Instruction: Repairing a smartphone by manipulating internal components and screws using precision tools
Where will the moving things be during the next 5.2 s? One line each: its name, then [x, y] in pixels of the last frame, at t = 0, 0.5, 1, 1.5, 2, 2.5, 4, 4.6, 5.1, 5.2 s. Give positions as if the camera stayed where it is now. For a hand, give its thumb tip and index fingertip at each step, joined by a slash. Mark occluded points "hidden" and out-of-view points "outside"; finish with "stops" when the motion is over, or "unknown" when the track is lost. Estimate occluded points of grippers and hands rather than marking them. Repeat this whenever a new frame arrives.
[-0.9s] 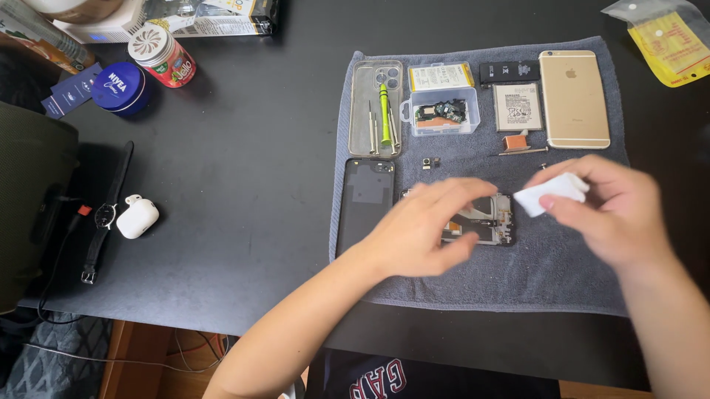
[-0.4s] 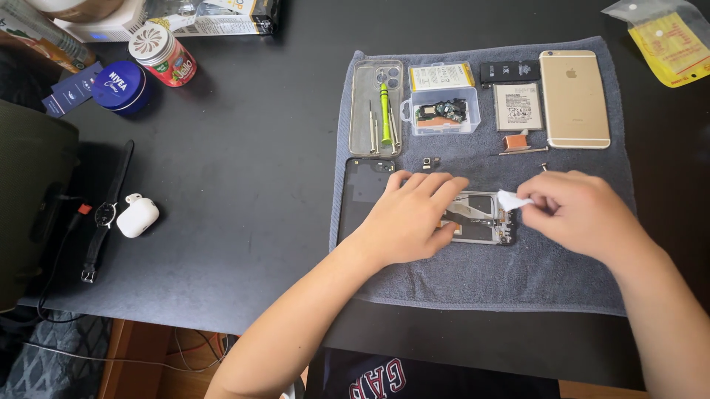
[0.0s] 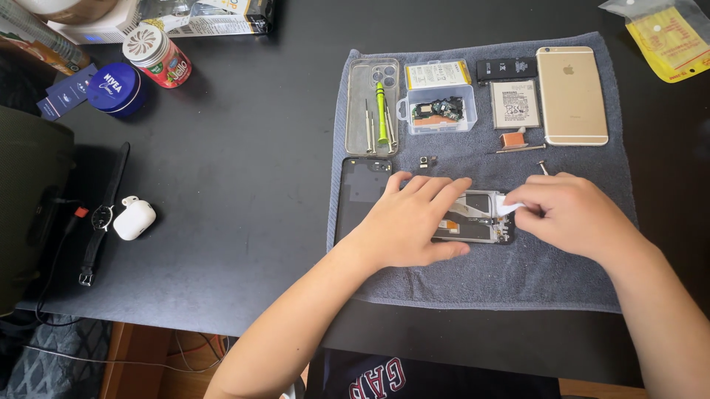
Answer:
folded white cleaning wipe: [507, 206] [507, 206] [506, 207] [507, 221] [507, 226] [506, 226] [506, 202] [505, 206] [507, 223] [507, 223]
left hand: [465, 251]/[467, 183] [449, 255]/[452, 182] [444, 249]/[438, 192] stops
right hand: [525, 210]/[509, 212] [524, 208]/[506, 208] [523, 209]/[506, 210] [519, 217]/[505, 220] [519, 221]/[505, 227] [518, 223]/[503, 227] [524, 204]/[508, 200] [520, 205]/[506, 205] [516, 218]/[506, 225] [516, 216]/[505, 223]

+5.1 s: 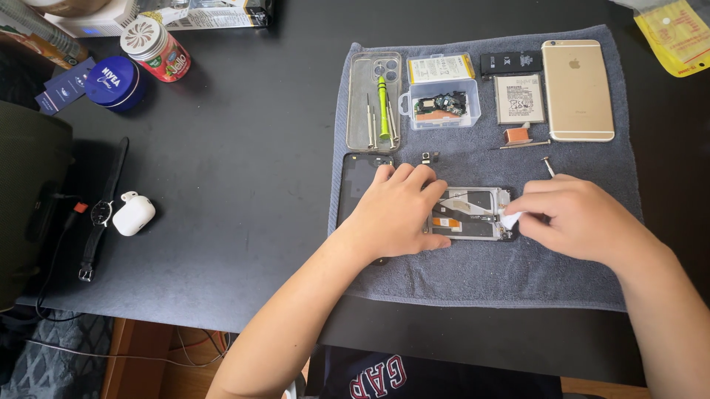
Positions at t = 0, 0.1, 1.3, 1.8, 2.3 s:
folded white cleaning wipe: [510, 219] [510, 219] [503, 204] [506, 204] [507, 219]
right hand: [519, 214]/[509, 222] [519, 213]/[508, 219] [521, 203]/[502, 199] [523, 202]/[506, 201] [519, 215]/[505, 218]

